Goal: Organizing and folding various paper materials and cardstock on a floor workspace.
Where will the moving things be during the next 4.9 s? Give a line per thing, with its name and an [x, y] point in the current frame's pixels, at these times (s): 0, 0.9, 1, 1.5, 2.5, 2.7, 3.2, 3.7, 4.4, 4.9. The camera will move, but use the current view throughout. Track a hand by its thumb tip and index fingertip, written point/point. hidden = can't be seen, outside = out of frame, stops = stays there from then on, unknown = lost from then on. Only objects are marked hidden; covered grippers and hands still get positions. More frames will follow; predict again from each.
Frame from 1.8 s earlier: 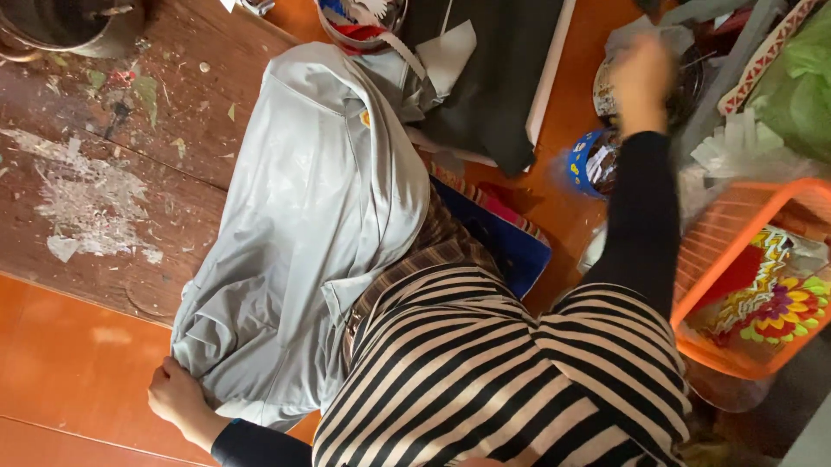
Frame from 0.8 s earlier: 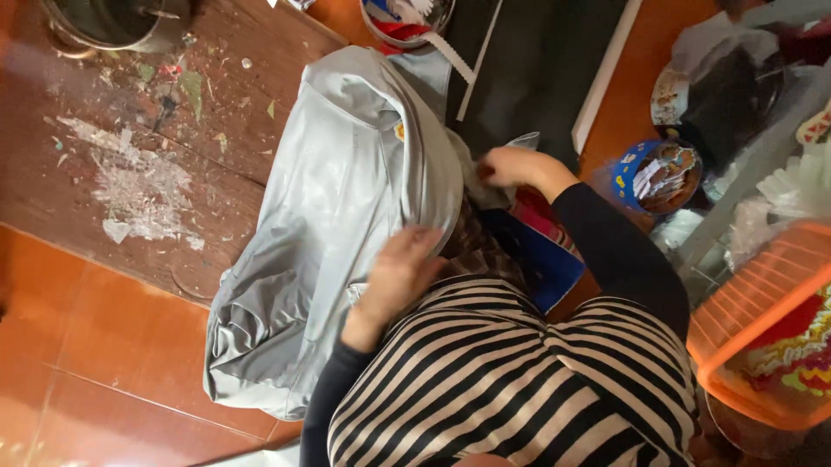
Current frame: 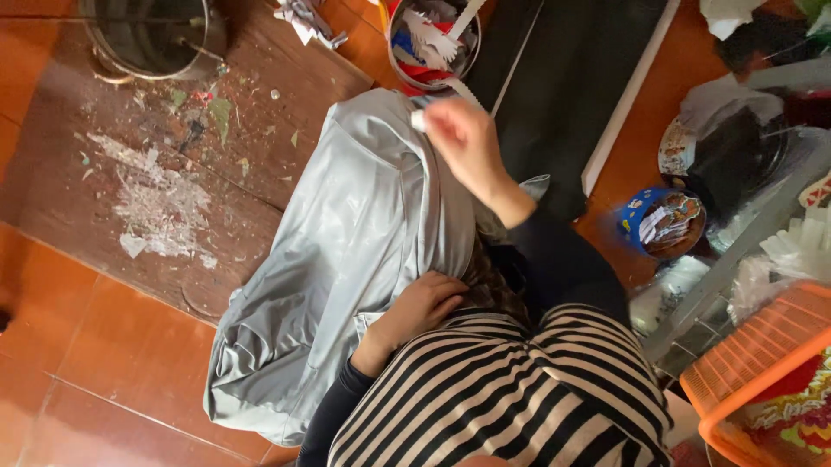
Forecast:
stack of dark gray paper sheets: [565, 84] [553, 87] [554, 84] [558, 88] [690, 111] [700, 136] [451, 334] outside [284, 409] [275, 383]
left hand: [461, 302]/[467, 291] [458, 294]/[467, 285] [459, 294]/[467, 284] [454, 296]/[462, 287] [434, 301]/[441, 288] [415, 297]/[427, 281] [303, 233]/[308, 202] [168, 434]/[149, 409] [236, 354]/[218, 352] [287, 323]/[279, 331]
right hand: [417, 133]/[419, 133] [582, 94]/[593, 89] [584, 93]/[595, 85] [596, 99]/[606, 84] [825, 72]/outside outside unknown

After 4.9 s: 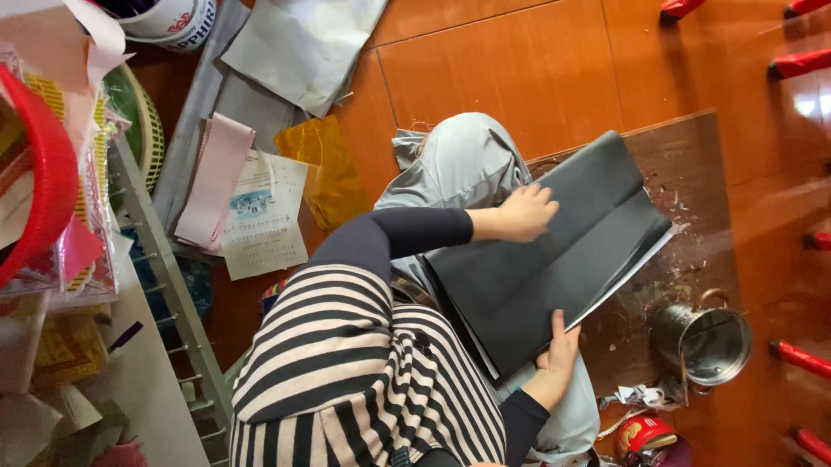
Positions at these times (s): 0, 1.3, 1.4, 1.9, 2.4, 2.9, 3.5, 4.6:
stack of dark gray paper sheets: [552, 253] [559, 263] [554, 261] [511, 293] [543, 314] [535, 320] [546, 328] [544, 279]
stained silvery white paper sheet: [309, 45] [417, 42] [425, 42] [639, 253] [593, 285] [576, 269] [566, 266] [570, 263]
right hand: [557, 310]/[572, 299] [553, 317]/[563, 305] [552, 317]/[565, 305] [552, 324]/[576, 318] [557, 326]/[609, 330] [573, 317]/[608, 318] [580, 315]/[615, 317] [575, 333]/[590, 318]

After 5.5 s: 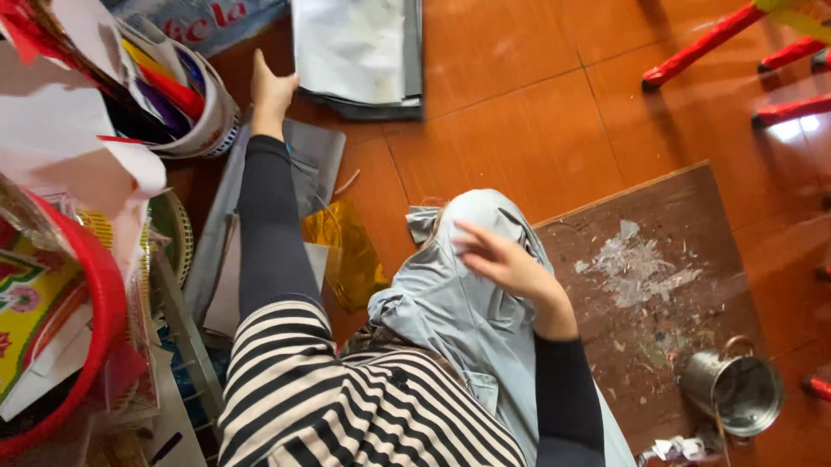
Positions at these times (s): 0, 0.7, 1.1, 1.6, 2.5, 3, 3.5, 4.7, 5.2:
gold foil sheet: [344, 253] [344, 253] [344, 253] [344, 253] [352, 188] [237, 133] [262, 141] hidden hidden
narrow pale pink paper stack: [227, 279] [227, 279] [227, 279] [227, 279] [227, 279] [295, 136] hidden hidden hidden
left hand: [305, 70]/[269, 36] [331, 147]/[335, 125] [337, 139]/[321, 114] unknown
right hand: [471, 252]/[463, 223] [589, 271]/[584, 262] [572, 270]/[565, 263] [575, 269]/[569, 262] [568, 279]/[564, 273] [563, 277]/[560, 270] [546, 292]/[546, 285] outside outside

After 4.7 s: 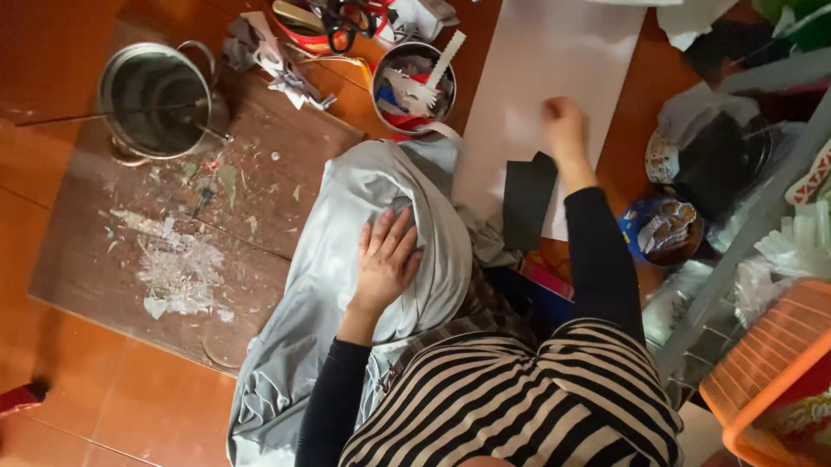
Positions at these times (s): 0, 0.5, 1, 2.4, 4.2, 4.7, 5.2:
large folded red paper with pale pink backing: [545, 104] [535, 92] [531, 94] outside hidden hidden outside
left hand: [414, 254]/[413, 231] [413, 234]/[409, 213] [412, 235]/[407, 214] [401, 235]/[399, 214] [386, 228]/[385, 210] [390, 220]/[389, 202] [391, 230]/[390, 211]
right hand: [540, 111]/[542, 103] [550, 110]/[610, 88] [545, 124]/[564, 117] outside unknown

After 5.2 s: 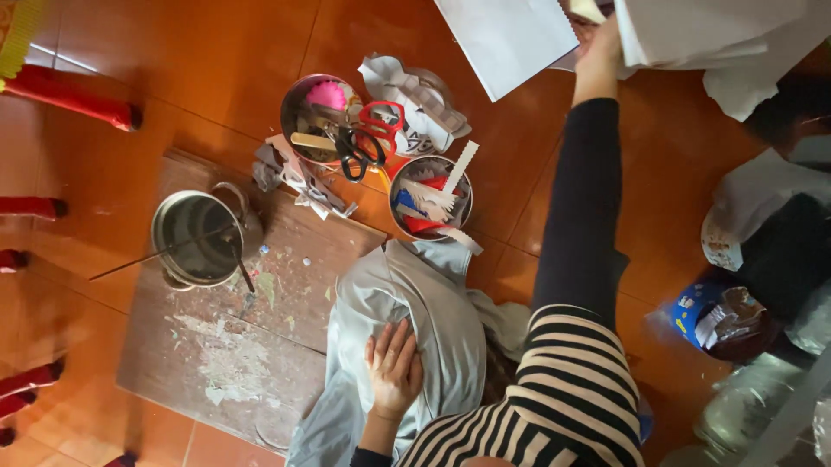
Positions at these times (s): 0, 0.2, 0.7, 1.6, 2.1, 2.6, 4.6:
white card with zigzag edge: [506, 39] [506, 39] [506, 39] [504, 53] [589, 129] stops
thick stack of white paper: [714, 32] [750, 53] [733, 101] stops
left hand: [415, 355]/[413, 338] [413, 355]/[411, 336] [410, 352]/[410, 333] [414, 347]/[415, 329] [412, 350]/[416, 330] [410, 350]/[413, 332] outside/[280, 410]
right hand: outside [671, 21]/[640, 15] [667, 42]/[653, 42] [539, 49]/[556, 34] [589, 125]/[609, 90] [505, 46]/[513, 20] unknown

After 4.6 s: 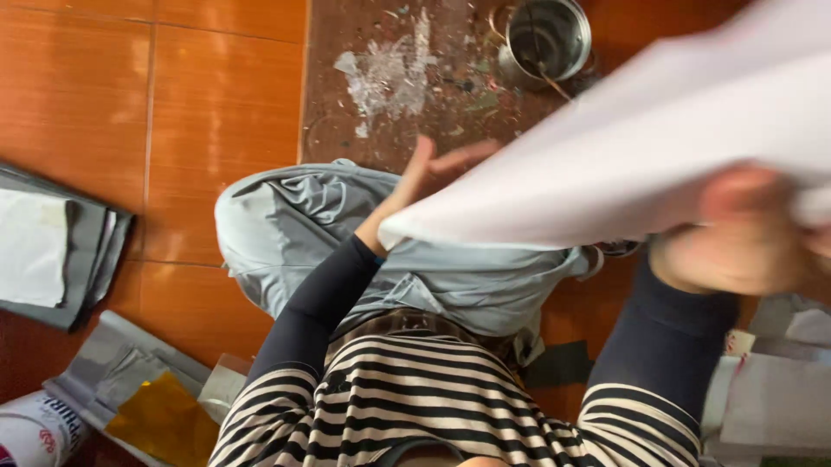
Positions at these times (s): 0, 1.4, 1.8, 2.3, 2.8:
large folded red paper with pale pink backing: hidden [404, 130] [406, 133] [381, 157] [384, 177]
left hand: [447, 160]/[500, 170] [312, 159]/[327, 148] [319, 159]/[336, 149] [269, 169]/[270, 155] [280, 175]/[283, 169]

